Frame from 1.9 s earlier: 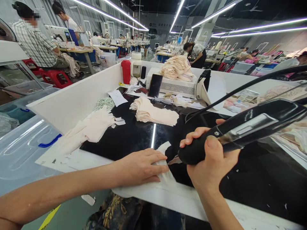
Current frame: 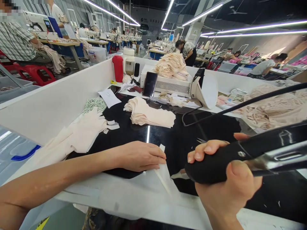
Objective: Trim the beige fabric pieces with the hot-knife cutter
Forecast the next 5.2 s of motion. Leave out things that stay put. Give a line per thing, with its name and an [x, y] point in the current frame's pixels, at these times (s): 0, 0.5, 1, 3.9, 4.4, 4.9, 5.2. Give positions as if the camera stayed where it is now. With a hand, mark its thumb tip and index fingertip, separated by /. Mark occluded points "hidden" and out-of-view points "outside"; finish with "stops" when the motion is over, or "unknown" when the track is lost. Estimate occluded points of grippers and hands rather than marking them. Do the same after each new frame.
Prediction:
black hot-knife cutter: [257, 155] [250, 158] [250, 155] hidden hidden hidden [228, 120]
beige fabric piece: [150, 185] [154, 189] [155, 190] hidden hidden [160, 139] [156, 147]
left hand: [159, 167]/[165, 166] [159, 185]/[166, 175] [159, 187]/[168, 177] unknown

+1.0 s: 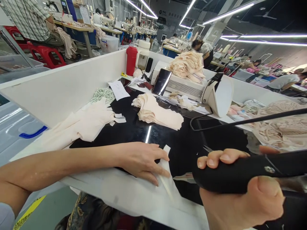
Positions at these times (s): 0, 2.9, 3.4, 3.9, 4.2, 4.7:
black hot-knife cutter: [266, 172] hidden hidden hidden [245, 132] [245, 132]
beige fabric piece: [154, 188] hidden hidden [168, 140] [164, 147] [161, 124]

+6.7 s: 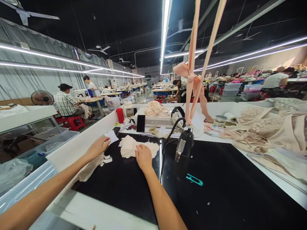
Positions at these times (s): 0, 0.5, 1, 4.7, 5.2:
beige fabric piece: hidden [90, 163] hidden [126, 188] [128, 195]
left hand: [112, 141]/[112, 141] [97, 156]/[95, 160] unknown

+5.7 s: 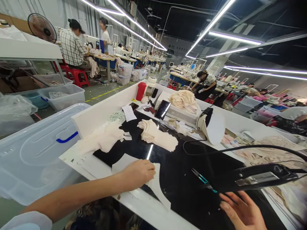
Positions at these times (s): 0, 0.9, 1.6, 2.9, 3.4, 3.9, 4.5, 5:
black hot-knife cutter: [254, 178] [214, 157] [198, 151] [198, 151] [199, 150] [200, 152] [199, 151] [193, 150]
left hand: [153, 176]/[151, 176] [154, 169]/[154, 164] [154, 168]/[153, 169] [155, 177]/[153, 179] stops
right hand: [222, 197]/[236, 187] [194, 150]/[209, 146] [186, 148]/[194, 142] [183, 149]/[190, 143] [184, 148]/[190, 143] [184, 148]/[192, 143] [182, 148]/[190, 143] [179, 148]/[186, 143]

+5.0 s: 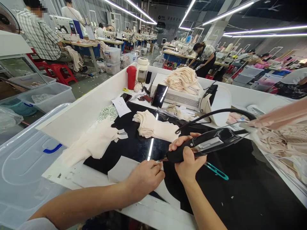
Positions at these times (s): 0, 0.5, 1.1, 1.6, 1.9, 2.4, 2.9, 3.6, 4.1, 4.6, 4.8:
black hot-knife cutter: [201, 144] [240, 161] [244, 176] [244, 175] [241, 174] [238, 171] [233, 171] [236, 177] [245, 181] [244, 181] [246, 178]
beige fabric piece: [141, 176] [139, 168] [135, 164] [133, 163] [133, 163] [133, 162] [133, 161] [134, 162] [136, 161] stops
left hand: [159, 171]/[159, 174] [156, 163]/[156, 165] [168, 197]/[170, 186] [166, 195]/[169, 183] [166, 193]/[168, 182] [166, 190]/[168, 181] [166, 191]/[168, 180] [165, 183]/[167, 179] [163, 177]/[163, 178] [163, 176]/[161, 177] [162, 175]/[160, 178]
right hand: [184, 144]/[191, 136] [214, 158]/[222, 149] [214, 172]/[223, 162] [215, 170]/[224, 162] [211, 168]/[220, 160] [212, 167]/[221, 158] [207, 165]/[217, 157] [208, 170]/[219, 162] [211, 173]/[222, 165] [213, 175]/[222, 166] [216, 171]/[225, 163]

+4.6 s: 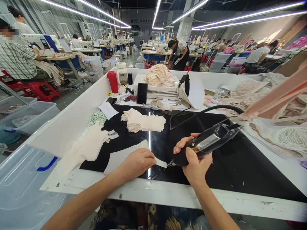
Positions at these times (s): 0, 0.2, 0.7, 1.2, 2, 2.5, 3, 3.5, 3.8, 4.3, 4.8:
black hot-knife cutter: [205, 143] [205, 140] [192, 136] [199, 138] [194, 141] [202, 142] [201, 140] [204, 128] [207, 130] [198, 130] [190, 130]
beige fabric piece: [130, 157] [131, 156] [131, 156] [131, 157] [131, 156] [130, 156] [132, 155] [148, 157] [142, 164] [140, 162] [139, 163]
left hand: [156, 162]/[155, 164] [155, 162]/[154, 165] [155, 162]/[155, 165] [155, 162]/[154, 165] [155, 162]/[155, 165] [154, 162]/[156, 164] [155, 161]/[156, 162] [151, 158]/[152, 160] [156, 158]/[160, 155] [155, 164]/[163, 148] [154, 165]/[160, 151]
right hand: [185, 146]/[192, 137] [186, 142]/[193, 134] [173, 137]/[182, 131] [181, 138]/[189, 132] [175, 142]/[182, 135] [183, 144]/[191, 136] [182, 141]/[191, 135] [187, 128]/[195, 125] [189, 131]/[197, 127] [180, 133]/[187, 126] [174, 132]/[182, 126]

